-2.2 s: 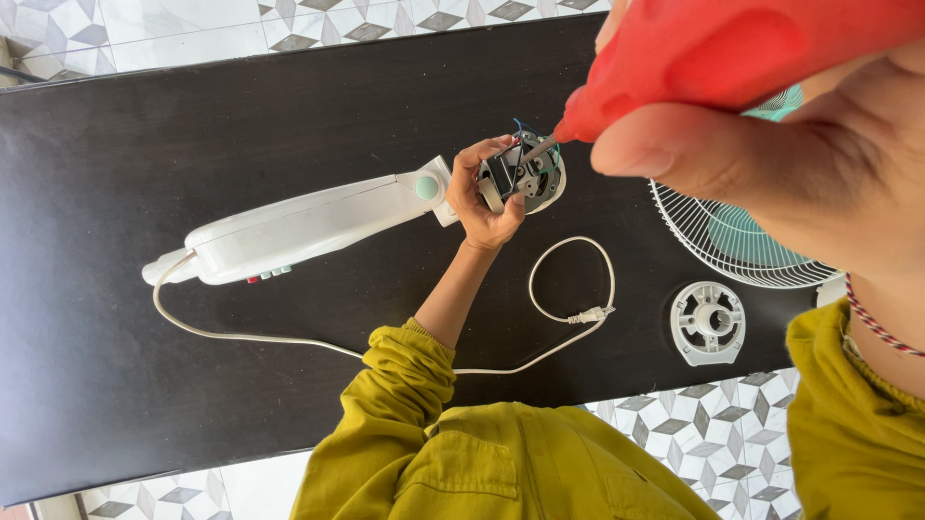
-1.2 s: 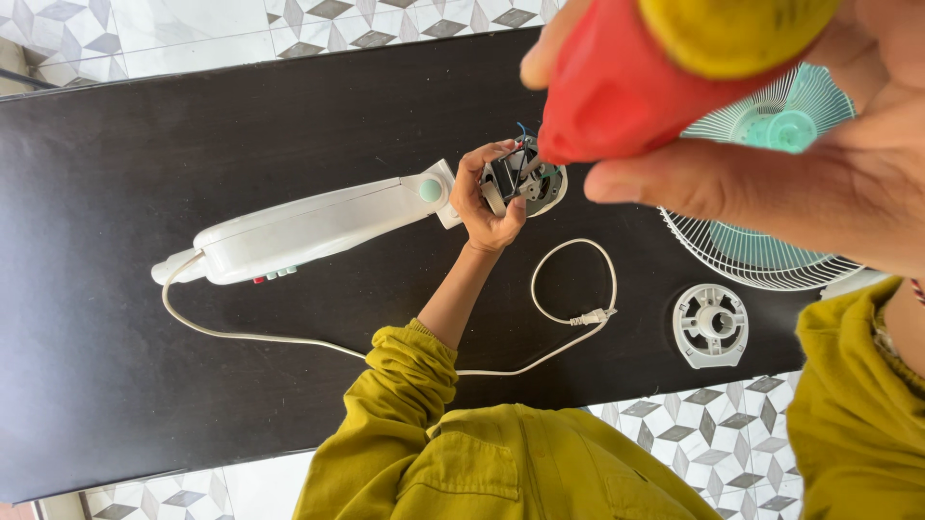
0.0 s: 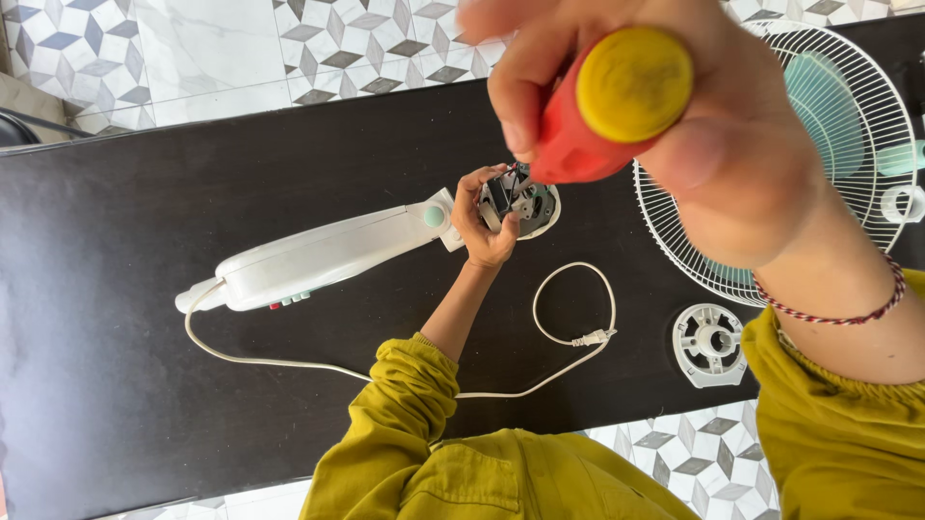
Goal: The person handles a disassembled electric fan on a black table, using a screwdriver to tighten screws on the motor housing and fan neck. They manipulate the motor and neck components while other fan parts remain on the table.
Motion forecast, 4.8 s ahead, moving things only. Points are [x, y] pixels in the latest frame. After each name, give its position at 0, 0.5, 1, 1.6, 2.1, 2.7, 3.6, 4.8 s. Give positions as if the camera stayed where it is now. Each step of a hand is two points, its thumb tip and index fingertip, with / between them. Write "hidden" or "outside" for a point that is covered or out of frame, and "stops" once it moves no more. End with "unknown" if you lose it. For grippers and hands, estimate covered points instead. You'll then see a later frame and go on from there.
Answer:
red screwdriver with yellow cap: [585, 127] [576, 251] [574, 281] [560, 299] [582, 320] [609, 288] [650, 291] [574, 278]
right hand: [559, 248]/[535, 118] [563, 344]/[531, 241] [538, 361]/[512, 273] [524, 378]/[524, 290] [526, 419]/[547, 298] [536, 347]/[610, 272] [598, 333]/[679, 251] [499, 314]/[541, 257]

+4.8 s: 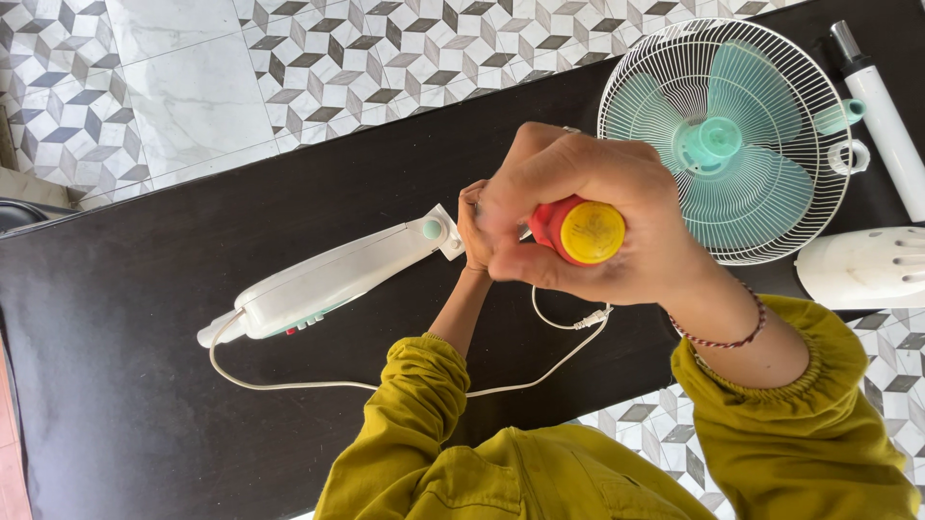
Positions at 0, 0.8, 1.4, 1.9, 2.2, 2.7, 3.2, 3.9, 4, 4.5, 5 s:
red screwdriver with yellow cap: [561, 227] [545, 223] [567, 198] [531, 185] [577, 208] [613, 212] [560, 194] [598, 232] [598, 234] [561, 229] [584, 216]
right hand: [500, 268]/[530, 214] [527, 276]/[522, 183] [497, 231]/[539, 192] [504, 214]/[525, 128] [525, 186]/[570, 160] [542, 190]/[592, 168] [566, 233]/[547, 151] [535, 282]/[550, 215] [542, 297]/[557, 234] [544, 272]/[566, 196] [535, 275]/[537, 206]

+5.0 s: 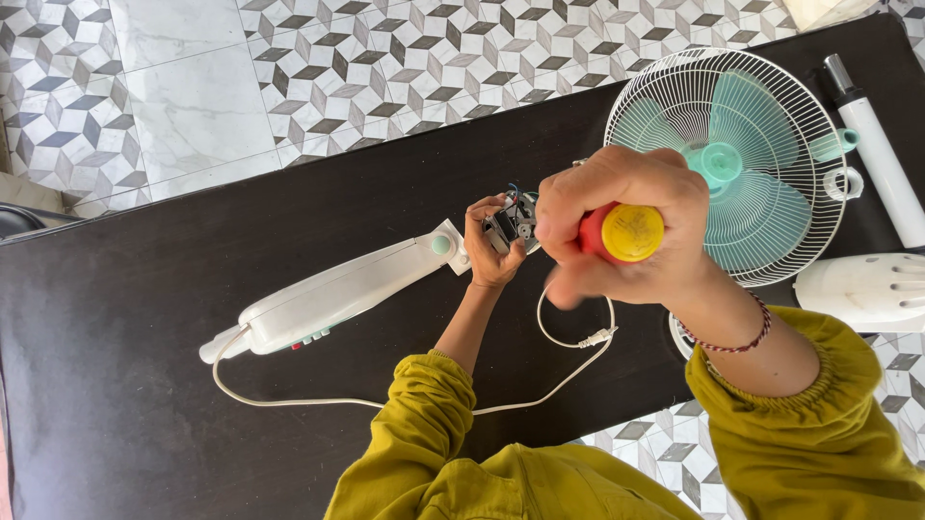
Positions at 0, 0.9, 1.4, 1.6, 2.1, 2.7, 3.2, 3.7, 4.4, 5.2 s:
red screwdriver with yellow cap: [601, 231] [597, 267] [596, 275] [619, 256] [597, 269] [574, 264] [584, 240] [512, 286] [523, 292] [574, 276]
left hand: [526, 232]/[496, 209] [523, 233]/[495, 208] [524, 230]/[495, 204] [523, 229]/[496, 205] [523, 229]/[495, 205] [522, 223]/[490, 203] [505, 233]/[478, 212] [504, 232]/[483, 215] [513, 226]/[487, 219] [517, 239]/[486, 218]
right hand: [554, 287]/[555, 220] [567, 314]/[585, 241] [551, 301]/[605, 242] [581, 290]/[603, 229] [564, 322]/[595, 250] [551, 324]/[548, 265] [506, 271]/[555, 224] [477, 343]/[487, 268] [514, 390]/[487, 293] [501, 337]/[542, 260]

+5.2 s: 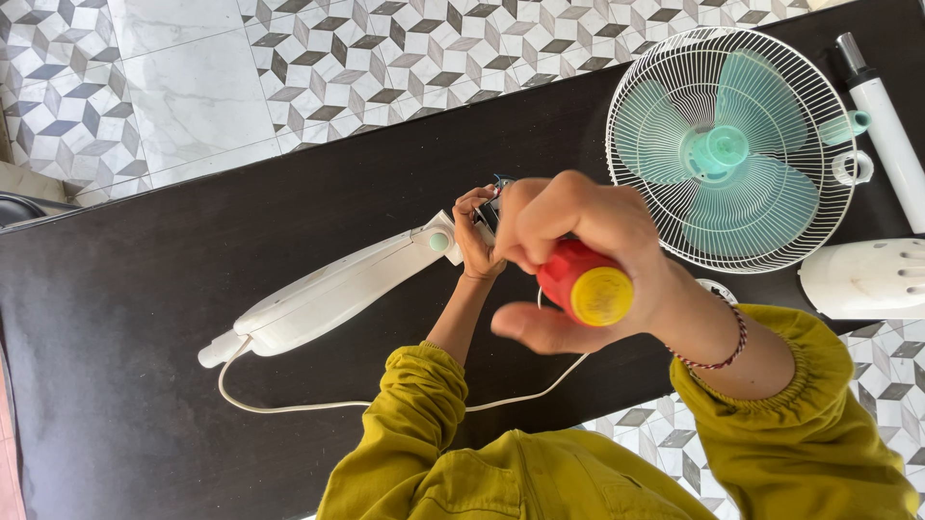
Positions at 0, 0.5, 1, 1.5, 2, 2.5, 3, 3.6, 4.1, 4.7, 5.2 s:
red screwdriver with yellow cap: [569, 274] [536, 304] [547, 282] [526, 257] [514, 249] [519, 251] [545, 318] [535, 389] [517, 388] [518, 379] [523, 380]
white fan body with motor and cord: [382, 272] [380, 271] [380, 270] [380, 271] [376, 275] [376, 280] [363, 268] [353, 257] stops
left hand: [516, 224]/[483, 203] [520, 225]/[483, 204] [514, 214]/[481, 199] [511, 222]/[478, 196] [516, 223]/[484, 197] [511, 230]/[490, 192] [511, 240]/[491, 204] [503, 259]/[492, 220] [500, 254]/[487, 213] stops
right hand: [493, 338]/[536, 257] [498, 373]/[513, 290] [463, 313]/[515, 261] [528, 298]/[521, 220] [454, 247]/[449, 209] [583, 286]/[565, 249] [581, 404]/[574, 328] outside/[585, 473] outside/[547, 442] [521, 504]/[556, 437] [510, 507]/[572, 465]

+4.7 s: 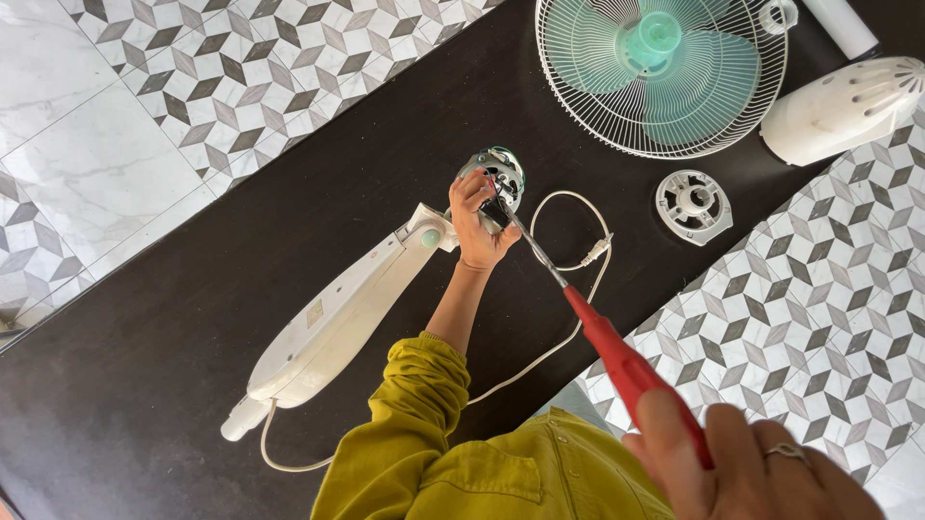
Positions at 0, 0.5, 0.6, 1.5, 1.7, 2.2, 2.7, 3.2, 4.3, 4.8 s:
red screwdriver with yellow cap: [607, 342] [611, 341] [604, 347] [626, 316] [620, 319] [611, 326] [625, 300] [636, 303] [633, 295] [629, 307]
right hand: [662, 455]/[670, 383] [652, 462]/[694, 402] [647, 464]/[666, 388] [683, 425]/[669, 345] [688, 412]/[655, 348] [677, 433]/[680, 360] [701, 385]/[656, 332] [685, 395]/[730, 350] [700, 388]/[707, 310] [688, 396]/[707, 334]

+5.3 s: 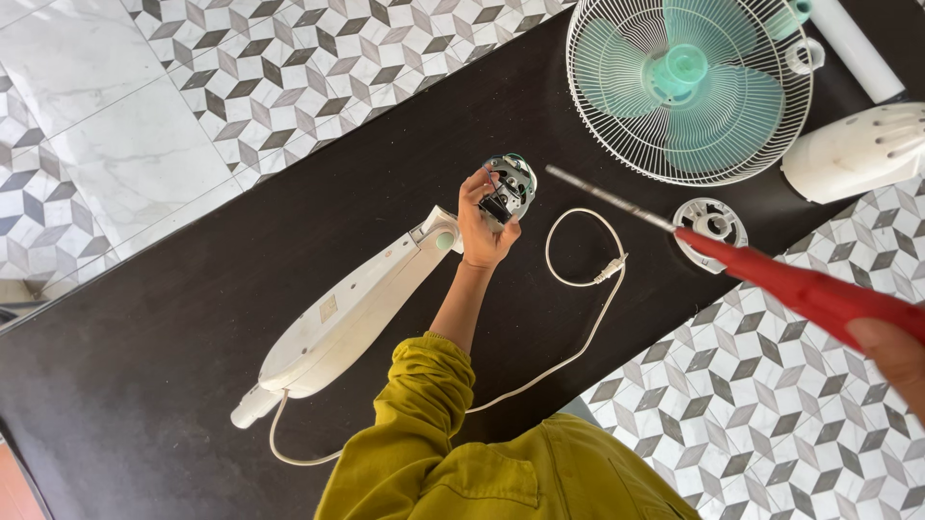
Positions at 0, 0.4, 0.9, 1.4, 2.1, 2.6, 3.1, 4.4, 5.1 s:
red screwdriver with yellow cap: [740, 261] [644, 207] [605, 189] [595, 191] [602, 177] stops
white fan body with motor and cord: [392, 276] [404, 282] [412, 275] [418, 273] [417, 277] [415, 286] [417, 279] [412, 287] [409, 294]
left hand: [521, 213]/[492, 187] [503, 202]/[473, 178] [498, 194]/[467, 175] [502, 195]/[467, 173] [539, 216]/[481, 195] [548, 225]/[492, 208] [547, 223]/[484, 198] [437, 316]/[376, 286] [431, 316]/[375, 289]
right hand: [764, 337]/[814, 337] [695, 221]/[693, 238] [644, 206]/[645, 210] [633, 224]/[642, 206] [548, 231]/[557, 165] [526, 237]/[532, 174] [525, 232]/[529, 174] [522, 220]/[529, 165] [523, 228]/[537, 159]

